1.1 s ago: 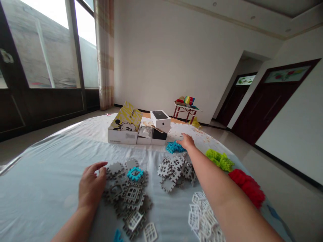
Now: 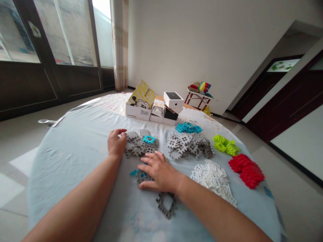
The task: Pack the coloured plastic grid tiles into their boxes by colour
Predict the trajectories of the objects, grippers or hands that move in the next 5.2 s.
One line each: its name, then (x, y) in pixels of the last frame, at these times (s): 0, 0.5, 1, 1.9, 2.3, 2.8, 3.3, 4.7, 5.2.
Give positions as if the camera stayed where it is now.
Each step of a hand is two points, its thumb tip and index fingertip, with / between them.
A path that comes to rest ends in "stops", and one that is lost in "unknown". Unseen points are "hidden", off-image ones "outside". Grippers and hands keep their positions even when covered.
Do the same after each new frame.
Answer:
grey tile with large arched opening: (166, 204) (165, 201) (185, 142) hidden hidden hidden hidden hidden hidden
solid grey tile: hidden (165, 162) (165, 162) (170, 166) (189, 136) hidden hidden hidden hidden
grey four-hole square tile: (144, 179) (146, 172) (146, 172) (146, 172) (146, 172) (146, 172) (167, 147) hidden hidden
white square window tile: (158, 168) (158, 168) (158, 168) (158, 168) (158, 168) (158, 168) (158, 168) (156, 168) (180, 157)
right hand: (139, 192)/(137, 169) (160, 224)/(161, 193) (184, 149)/(180, 134) (172, 172)/(165, 160) (189, 143)/(187, 132) (151, 184)/(148, 171) (175, 148)/(171, 146) (157, 171)/(156, 170) (181, 155)/(176, 156)

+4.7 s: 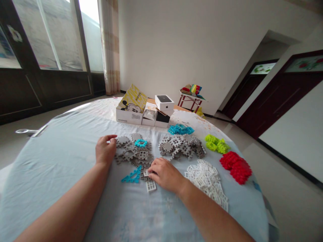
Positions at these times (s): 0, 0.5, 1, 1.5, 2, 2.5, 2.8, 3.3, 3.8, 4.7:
white square window tile: (147, 173) (168, 159) hidden hidden hidden hidden hidden hidden hidden hidden
white arched window tile: (151, 186) (151, 186) (151, 186) (151, 186) (151, 186) (151, 186) (152, 187) (185, 173) hidden hidden
grey square frame tile: (146, 175) (146, 175) (146, 175) (149, 172) (178, 140) hidden hidden hidden hidden hidden
blue square tile: (141, 143) (141, 143) (141, 143) (141, 143) (141, 143) (141, 143) (141, 143) (141, 143) (141, 143) (159, 127)
left hand: (113, 139)/(117, 136) (114, 139)/(117, 136) (114, 139)/(117, 136) (114, 138)/(117, 136) (114, 139)/(117, 136) (114, 139)/(117, 136) (114, 139)/(117, 136) (115, 139)/(118, 136) (136, 144)/(138, 141) (161, 131)/(160, 130)
right hand: (149, 176)/(148, 174) (171, 157)/(167, 158) (184, 162)/(180, 159) (151, 183)/(147, 168) (176, 146)/(176, 134) (155, 177)/(153, 170) (150, 198)/(150, 187) (183, 180)/(180, 170) (193, 152)/(191, 150) (199, 150)/(196, 150)

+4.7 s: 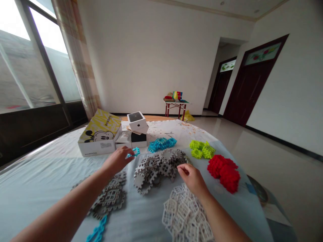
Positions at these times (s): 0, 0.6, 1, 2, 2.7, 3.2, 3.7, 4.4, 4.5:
blue square tile: (133, 153) (155, 141) hidden hidden hidden hidden hidden hidden hidden
grey grid tile: hidden hidden hidden hidden hidden (105, 196) (98, 197) (157, 173) (156, 173)
left hand: (134, 157)/(135, 156) (155, 141)/(155, 139) (106, 165)/(106, 166) (97, 180)/(95, 171) (134, 183)/(133, 172) (114, 200)/(117, 185) (104, 203)/(104, 185) (163, 181)/(161, 162) (160, 180)/(158, 162)

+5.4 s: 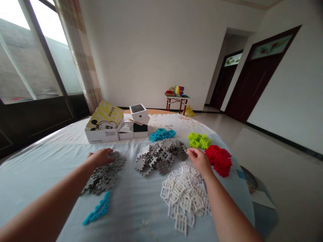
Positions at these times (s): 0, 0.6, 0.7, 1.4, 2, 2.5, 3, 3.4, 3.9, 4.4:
blue triangular tile: (99, 210) (99, 210) (99, 210) (99, 210) (99, 210) (99, 210) (99, 210) (99, 210) (103, 207) (151, 136)
solid grey tile: (113, 157) (136, 153) (145, 150) hidden hidden hidden hidden hidden hidden hidden
grey grid tile: hidden hidden hidden (83, 173) (79, 174) (135, 159) hidden hidden hidden hidden
left hand: (112, 157)/(112, 151) (141, 155)/(140, 143) (149, 154)/(149, 142) (83, 168)/(84, 162) (81, 176)/(79, 166) (138, 163)/(136, 152) (137, 158)/(136, 151) (95, 209)/(92, 207) (98, 214)/(93, 213) (150, 140)/(148, 138)
right hand: (188, 151)/(187, 152) (192, 155)/(190, 155) (191, 155)/(189, 156) (188, 157)/(187, 157) (189, 158)/(187, 157) (188, 157)/(187, 156) (189, 157)/(187, 156) (187, 158)/(186, 157) (187, 157)/(186, 157) (189, 154)/(187, 155)

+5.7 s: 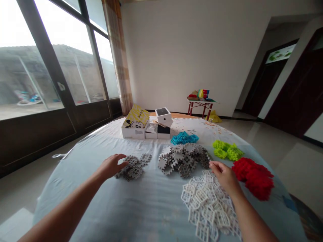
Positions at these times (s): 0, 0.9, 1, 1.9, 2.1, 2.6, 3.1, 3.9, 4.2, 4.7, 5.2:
grey grid tile: (126, 161) (130, 159) (132, 158) (166, 151) hidden hidden hidden hidden hidden hidden hidden
grey grid tile: hidden hidden hidden (132, 173) (132, 173) (130, 173) (162, 156) hidden hidden hidden hidden
grey grid tile: hidden hidden hidden hidden hidden hidden (129, 160) (129, 160) (145, 157) (145, 152) (145, 146)
left hand: (129, 162)/(127, 158) (133, 160)/(131, 157) (135, 160)/(133, 154) (166, 157)/(163, 146) (147, 157)/(144, 150) (129, 179)/(133, 166) (166, 160)/(162, 152) (158, 151)/(157, 147) (145, 163)/(148, 154) unknown

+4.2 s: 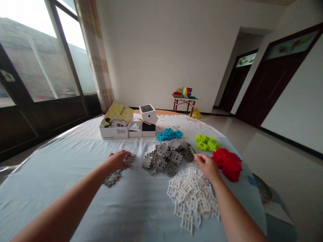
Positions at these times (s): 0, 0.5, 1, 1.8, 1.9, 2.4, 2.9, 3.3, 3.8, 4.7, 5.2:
grey grid tile: (128, 159) (128, 153) (127, 147) hidden hidden hidden hidden hidden hidden hidden hidden
grey toothed tile: hidden hidden (125, 169) (125, 169) (125, 169) (122, 169) (141, 158) (158, 145) hidden hidden hidden
grey grid tile: hidden hidden hidden hidden hidden hidden (106, 166) (106, 166) (107, 165) (140, 148) hidden

